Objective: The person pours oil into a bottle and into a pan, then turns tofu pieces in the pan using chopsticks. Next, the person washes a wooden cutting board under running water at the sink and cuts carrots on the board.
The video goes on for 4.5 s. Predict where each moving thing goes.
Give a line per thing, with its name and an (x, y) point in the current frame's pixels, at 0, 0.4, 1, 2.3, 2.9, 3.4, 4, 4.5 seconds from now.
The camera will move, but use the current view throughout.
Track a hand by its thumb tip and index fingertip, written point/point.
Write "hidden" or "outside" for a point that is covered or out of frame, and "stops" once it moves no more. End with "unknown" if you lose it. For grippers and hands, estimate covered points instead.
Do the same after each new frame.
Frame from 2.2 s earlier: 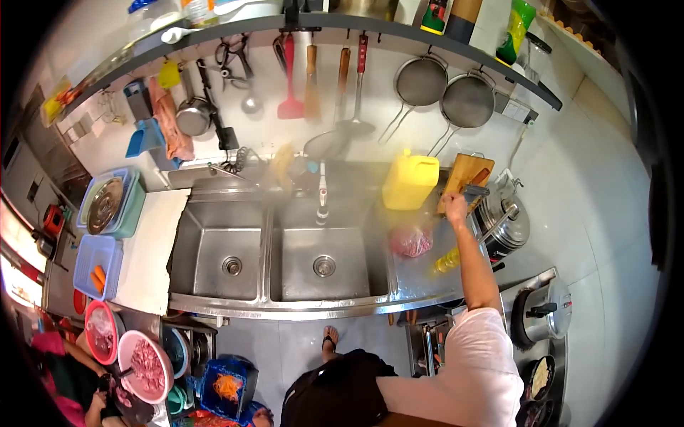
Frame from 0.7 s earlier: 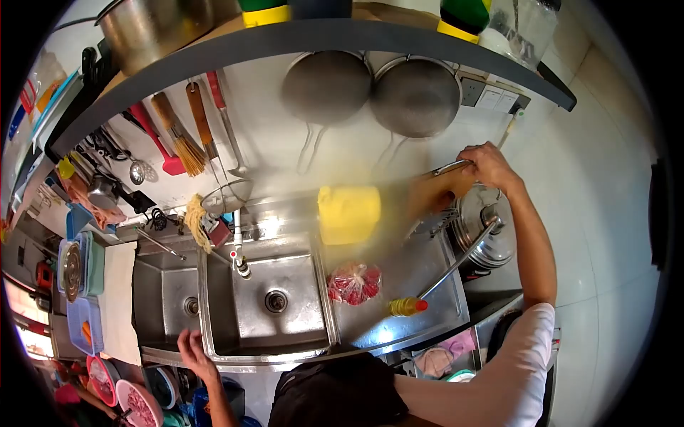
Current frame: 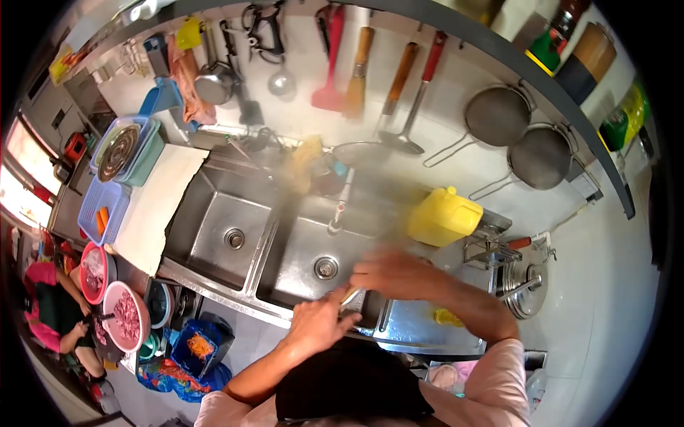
wooden cutting board: (348, 296) (310, 280) (336, 253) (268, 266) (243, 284) (252, 285) stops
left hand: (356, 315)/(346, 285) (302, 289)/(297, 286) (318, 263)/(319, 259) (252, 274)/(253, 272) (227, 311)/(230, 305) (239, 317)/(242, 316) (193, 312)/(186, 308) (123, 246)/(119, 240)
right hand: (373, 285)/(368, 284) (335, 222)/(344, 215) (350, 217)/(351, 204) (324, 227)/(323, 226) (316, 268)/(313, 266) (335, 293)/(331, 290) (330, 274)/(326, 277) (291, 292)/(290, 287)

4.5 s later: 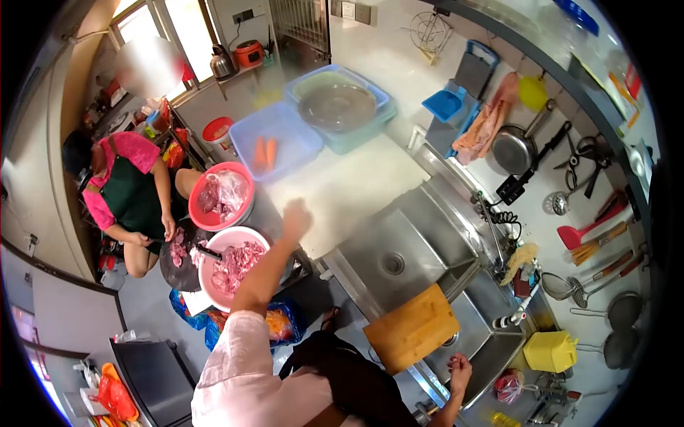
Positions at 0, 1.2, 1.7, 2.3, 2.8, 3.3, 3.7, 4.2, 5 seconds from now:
black-handled cleaver: (219, 256) (219, 256) (220, 255) (194, 246) (274, 245) (401, 293) (470, 318) (464, 344) (445, 352)
long peeled carrot: (260, 153) (260, 153) (260, 153) (260, 153) (260, 153) (260, 153) (260, 153) (305, 198) (414, 324)
left hand: (307, 213)/(301, 201) (249, 237)/(248, 235) (204, 240)/(200, 246) (172, 231)/(168, 231) (254, 250)/(250, 244) (371, 306)/(388, 292) (304, 191)/(303, 182) (319, 182)/(307, 170) (420, 335)/(430, 321)
right hand: (457, 360)/(456, 355) (447, 317)/(447, 314) (441, 308)/(440, 306) (428, 297)/(425, 293) (320, 294)/(307, 291) (414, 283)/(402, 280) (447, 337)/(450, 340) (446, 363)/(442, 371) (441, 354)/(439, 360)

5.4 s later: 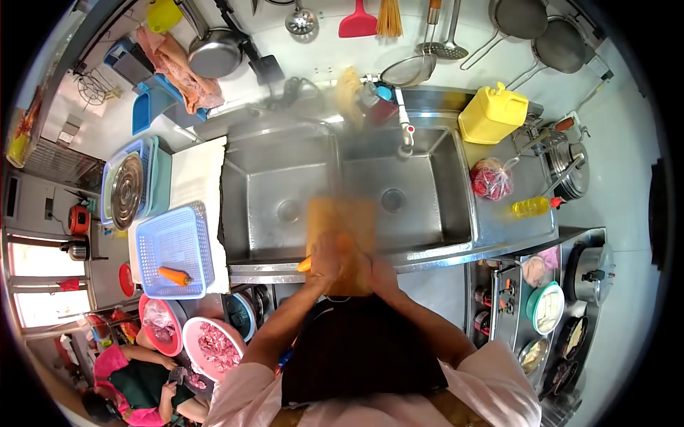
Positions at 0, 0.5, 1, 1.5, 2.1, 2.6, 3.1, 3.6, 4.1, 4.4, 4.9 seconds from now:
black-handled cleaver: (364, 246) (362, 244) (352, 236) (376, 221) (398, 219) (365, 214) (351, 214) (352, 235) (339, 233) (334, 231) (333, 228)
long peeled carrot: (324, 253) (322, 253) (321, 253) (325, 235) (326, 240) (320, 243) (320, 243) (345, 243) stops
left hand: (336, 255)/(332, 240) (337, 252)/(333, 240) (334, 251)/(331, 237) (343, 238)/(329, 208) (362, 245)/(362, 231) (307, 304)/(303, 299) (297, 287)/(284, 275) (349, 252)/(331, 235) (344, 253)/(321, 227) stops
right hand: (364, 259)/(367, 261) (359, 255)/(368, 259) (355, 247)/(361, 246) (384, 243)/(383, 255) (407, 244)/(407, 261) (384, 231)/(392, 249) (370, 235)/(376, 251) (366, 252)/(371, 272) (353, 248)/(361, 273) (345, 239)/(358, 265) (343, 238)/(354, 262)

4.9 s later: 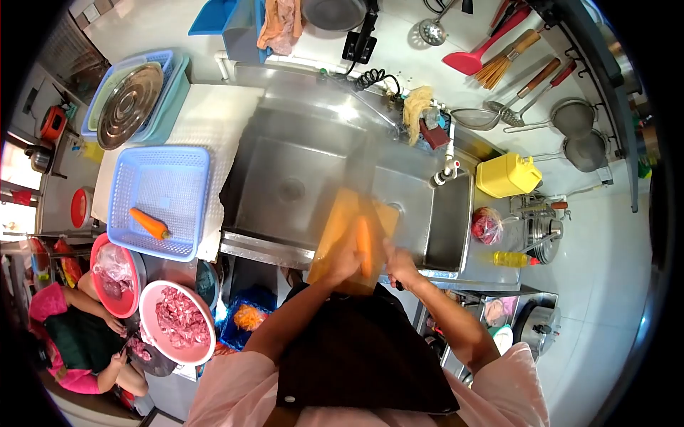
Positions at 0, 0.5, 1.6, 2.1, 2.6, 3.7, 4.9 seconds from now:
black-handled cleaver: (376, 228) (375, 234) (368, 235) (375, 228) (376, 232) (366, 248) (362, 242)
left hand: (364, 252)/(353, 220) (375, 205)/(365, 213) (358, 244)/(352, 245) (361, 242)/(353, 235) (359, 245)/(350, 220) (356, 216)/(348, 216) (363, 247)/(354, 245)
right hand: (385, 241)/(386, 266) (382, 243)/(378, 269) (376, 247)/(374, 264) (387, 240)/(385, 267) (387, 249)/(389, 276) (361, 264)/(362, 268) (369, 255)/(363, 263)

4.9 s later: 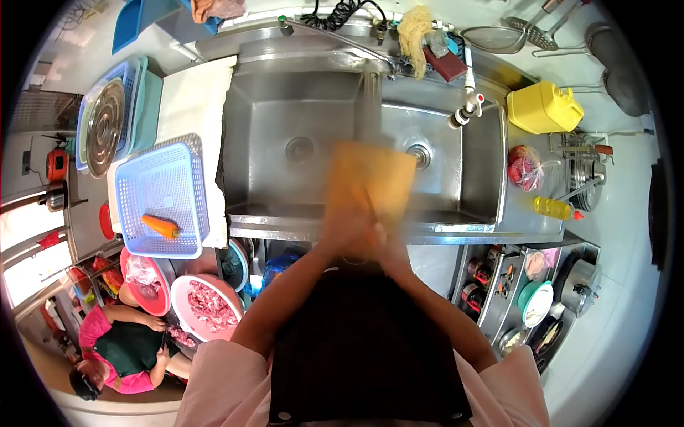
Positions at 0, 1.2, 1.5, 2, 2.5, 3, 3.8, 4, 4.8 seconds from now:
black-handled cleaver: (372, 208) (372, 193) (372, 197) (376, 212) (383, 218) (382, 219) hidden hidden (383, 210)
long peeled carrot: (362, 213) (367, 201) (368, 205) (368, 203) (369, 198) (368, 200) (370, 194) stops
left hand: (373, 215)/(362, 213) (367, 198)/(355, 187) (368, 199)/(353, 185) (366, 183)/(357, 188) (375, 186)/(368, 193) (373, 176)/(365, 190) (373, 174)/(369, 188) (375, 172)/(372, 187) (384, 174)/(377, 191)
right hand: (379, 225)/(377, 231) (382, 214)/(379, 230) (388, 220)/(389, 250) (389, 245)/(391, 261) (391, 245)/(392, 256) (390, 242)/(394, 250) (389, 240)/(391, 245) (389, 240)/(390, 242) (389, 237)/(390, 237)

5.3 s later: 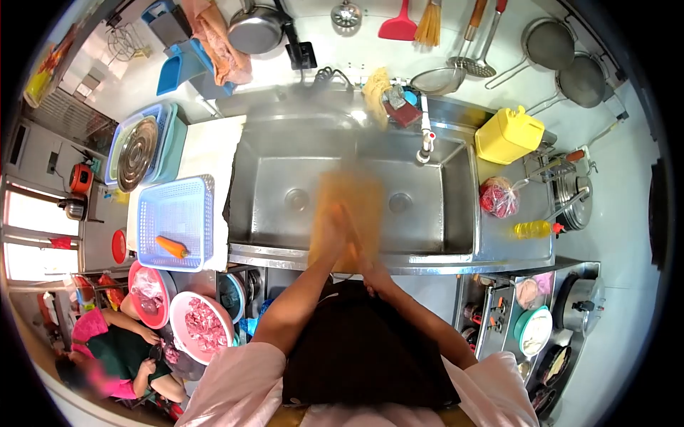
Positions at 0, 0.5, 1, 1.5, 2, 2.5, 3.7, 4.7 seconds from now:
long peeled carrot: (343, 226) (342, 229) (340, 226) (337, 226) (341, 243) (335, 245) (348, 241) (342, 236)
left hand: (345, 220)/(333, 215) (341, 224)/(333, 215) (341, 226)/(331, 216) (340, 224)/(327, 216) (339, 230)/(328, 218) (326, 226)/(315, 221) (335, 232)/(323, 209) (333, 235)/(330, 228)
right hand: (362, 252)/(363, 276) (355, 244)/(354, 259) (351, 238)/(349, 252) (354, 248)/(353, 263) (368, 250)/(367, 271) (364, 251)/(366, 275) (365, 252)/(363, 278) (351, 249)/(350, 274)

